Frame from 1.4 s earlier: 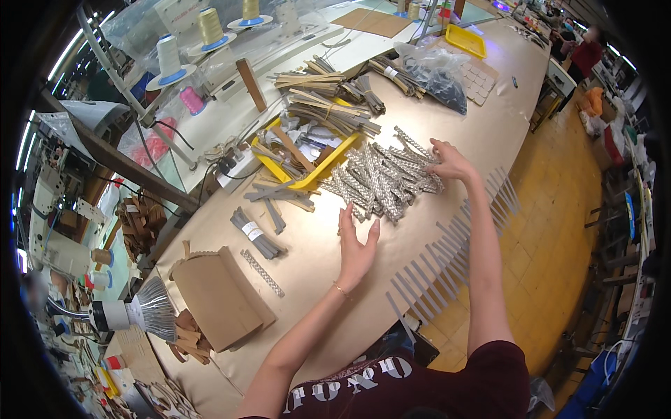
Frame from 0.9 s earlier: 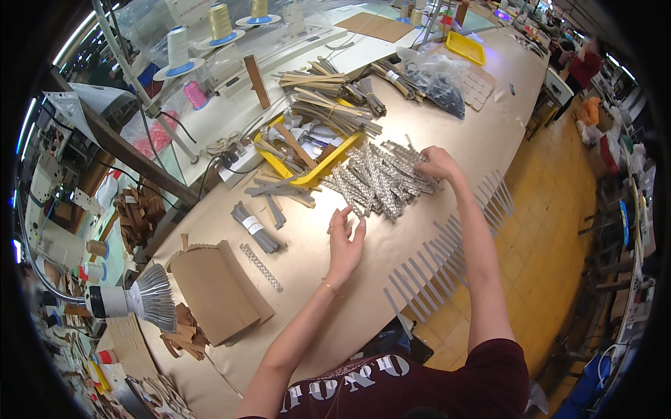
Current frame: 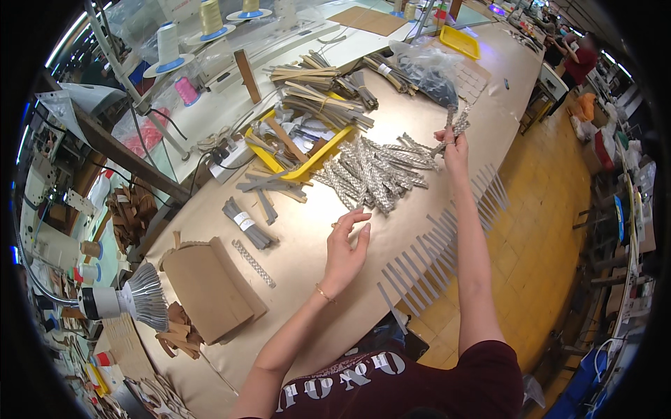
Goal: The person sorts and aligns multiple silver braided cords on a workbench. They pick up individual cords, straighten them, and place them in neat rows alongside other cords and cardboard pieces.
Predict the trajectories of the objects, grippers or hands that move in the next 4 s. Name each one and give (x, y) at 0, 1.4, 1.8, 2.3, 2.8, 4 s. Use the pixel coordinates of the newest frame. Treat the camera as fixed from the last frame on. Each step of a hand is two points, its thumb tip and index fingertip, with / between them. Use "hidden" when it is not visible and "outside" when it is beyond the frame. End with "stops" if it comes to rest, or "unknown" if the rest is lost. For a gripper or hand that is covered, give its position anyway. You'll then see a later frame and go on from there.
silver braided cord: (451, 134) (272, 317) (277, 354) (237, 329) (251, 311) (258, 291)
silver braided cord: (450, 128) (313, 321) (331, 355) (279, 317) (280, 305) (298, 299)
silver braided cord: (448, 138) (310, 320) (328, 359) (275, 316) (276, 304) (295, 307)
left hand: (367, 228)/(367, 218) (303, 302)/(324, 311) (328, 328)/(346, 333) (260, 296)/(280, 297) (280, 284)/(291, 281) (275, 266)/(290, 253)
right hand: (448, 126)/(442, 129) (352, 302)/(354, 281) (297, 322)/(302, 330) (300, 317)/(302, 294) (314, 303)/(324, 306) (325, 297)/(330, 298)

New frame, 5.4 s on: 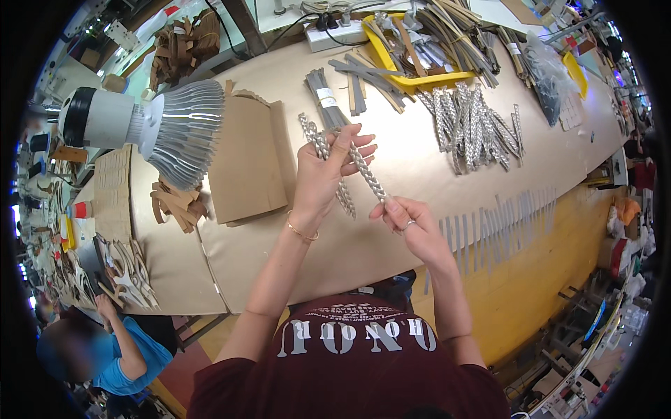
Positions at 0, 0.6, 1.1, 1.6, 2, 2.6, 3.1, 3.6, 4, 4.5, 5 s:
silver braided cord: (365, 171) (388, 153) (396, 158) (531, 126) (526, 115) stops
silver braided cord: (333, 173) (337, 178) (340, 193) (354, 216) (371, 197) (376, 193) (403, 151) (405, 156) (405, 156) (438, 142) (435, 139)
silver braided cord: (328, 170) (327, 182) (335, 197) (346, 215) (359, 204) (343, 178) (352, 174) (363, 208) (422, 129) hidden hidden
left hand: (346, 128)/(358, 130) (327, 127)/(345, 122) (333, 143)/(356, 145) (340, 164)/(371, 163) (365, 155)/(386, 154) (367, 152)/(375, 150) (334, 122)/(383, 122) (355, 153)/(364, 160) (397, 157)/(374, 118) (441, 153)/(434, 132) (383, 184)/(387, 179)
right hand: (388, 202)/(377, 222) (405, 191)/(396, 184) (421, 186)/(427, 169) (527, 145)/(546, 141) (390, 208)/(385, 206) (381, 207)/(381, 220) (403, 173)/(406, 171) (365, 235)/(374, 245) (444, 144)/(452, 151) (496, 130)/(506, 132) (507, 140)/(509, 148)

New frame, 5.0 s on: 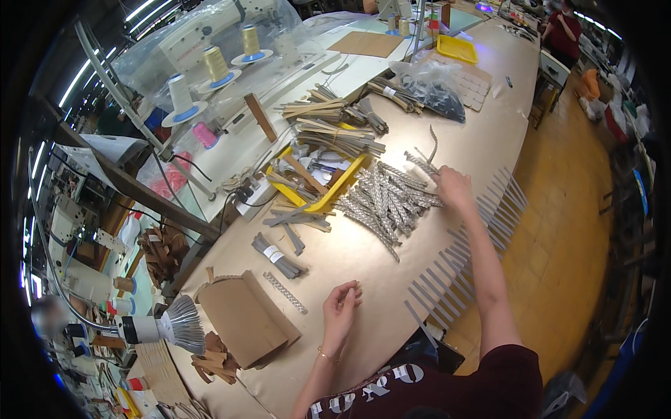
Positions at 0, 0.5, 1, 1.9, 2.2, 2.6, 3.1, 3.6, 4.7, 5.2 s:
silver braided cord with grey backing: (285, 292) (285, 292) (285, 292) (285, 292) (285, 292) (285, 292) (285, 293) (301, 291) (308, 307) (293, 296)
bunch of silver braided cords: (428, 168) (348, 297) (358, 355) (310, 330) (337, 305) (392, 202) hidden hidden hidden hidden
left hand: (352, 290)/(356, 284) (347, 281)/(353, 266) (361, 331)/(377, 329) (283, 303)/(296, 301) (309, 295)/(319, 279) (343, 334)/(332, 321) (338, 338)/(335, 332) (341, 338)/(340, 331) (294, 298)/(298, 287) (299, 319)/(265, 309)
right hand: (434, 176)/(442, 179) (358, 312)/(367, 317) (333, 320)/(334, 322) (332, 344)/(350, 356) (357, 316)/(372, 320) (390, 219)/(407, 196) (307, 303)/(314, 295) (332, 299)/(336, 303) (346, 313)/(342, 323) (318, 313)/(323, 310)

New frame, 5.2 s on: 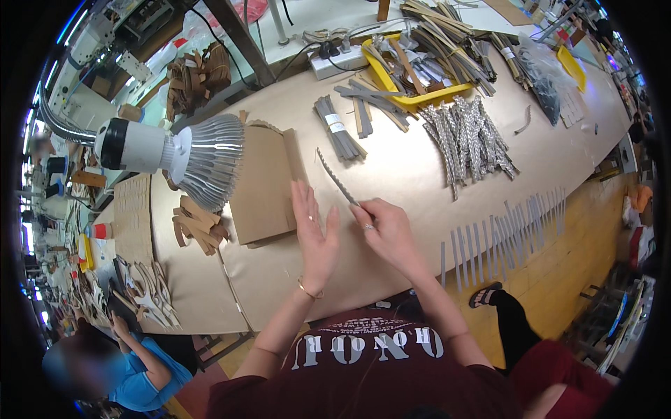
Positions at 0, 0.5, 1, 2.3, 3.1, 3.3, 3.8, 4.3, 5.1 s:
silver braided cord: hidden hidden hidden (385, 221) (387, 227) (391, 234) (387, 240) (375, 233) (375, 232)
flat grey strip: (442, 267) (441, 266) (441, 266) (416, 266) (430, 247) (439, 253) (402, 246) (382, 238) (380, 238)
left hand: (333, 208)/(297, 181) (371, 255)/(369, 229) (424, 209)/(429, 192) (388, 261)/(389, 247) (372, 220)/(378, 205) (362, 237)/(373, 223) (366, 262)/(366, 237) (363, 258)/(359, 229) (366, 258)/(366, 231)
right hand: (355, 210)/(357, 209) (417, 242)/(423, 243) (435, 274)/(443, 282) (420, 276)/(422, 278) (429, 246)/(420, 249) (426, 247)/(419, 244) (402, 246)/(404, 252) (379, 237)/(383, 242) (378, 236)/(383, 244)

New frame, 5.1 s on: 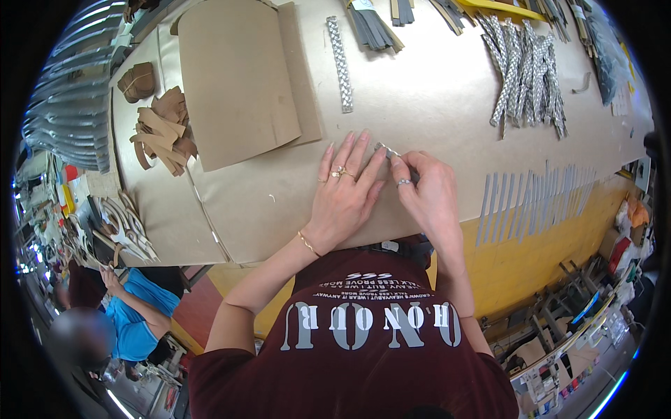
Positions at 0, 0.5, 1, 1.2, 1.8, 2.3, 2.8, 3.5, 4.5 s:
silver braided cord: (393, 152) (403, 160) (401, 160) (402, 159) (408, 166) (404, 165) (407, 169) (405, 167) (402, 166)
left hand: (376, 183)/(382, 149) (373, 182)/(378, 148) (372, 186)/(378, 150) (377, 196)/(393, 160) (380, 196)/(393, 159) (385, 198)/(408, 171) (382, 203)/(409, 172) (386, 206)/(421, 181) (395, 203)/(427, 181)
right hand: (397, 160)/(401, 169) (414, 167)/(419, 177) (412, 166)/(418, 176) (409, 164)/(415, 174) (435, 184)/(437, 197) (433, 184)/(437, 197) (443, 193)/(446, 197) (444, 191)/(448, 196) (429, 206)/(443, 188)

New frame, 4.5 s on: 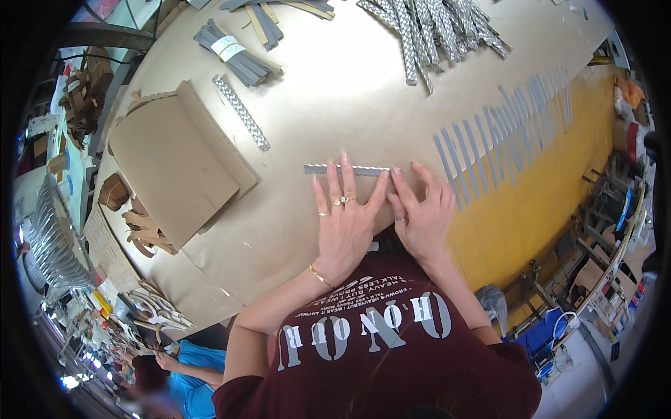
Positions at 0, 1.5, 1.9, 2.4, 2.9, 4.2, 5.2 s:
silver braided cord: (351, 168) (260, 133) (252, 130) stops
flat grey strip: (351, 172) (260, 136) (252, 133) stops
silver braided cord: hidden hidden (399, 58) (344, 100) (358, 160) (362, 165) (362, 165)
flat grey strip: (446, 168) (445, 168) (445, 161) (444, 169) (445, 167) (363, 201) (344, 167)
left hand: (363, 204)/(382, 170) (262, 142)/(252, 118) (403, 63)/(385, 52) (341, 130)/(328, 119) (343, 175)/(358, 154) (346, 190)/(348, 185) (332, 183)/(326, 162)
right hand: (394, 193)/(398, 170) (435, 162)/(445, 158) (431, 164)/(440, 162) (436, 174)/(448, 173) (444, 174)/(453, 177) (367, 195)/(374, 188) (350, 159)/(360, 164)

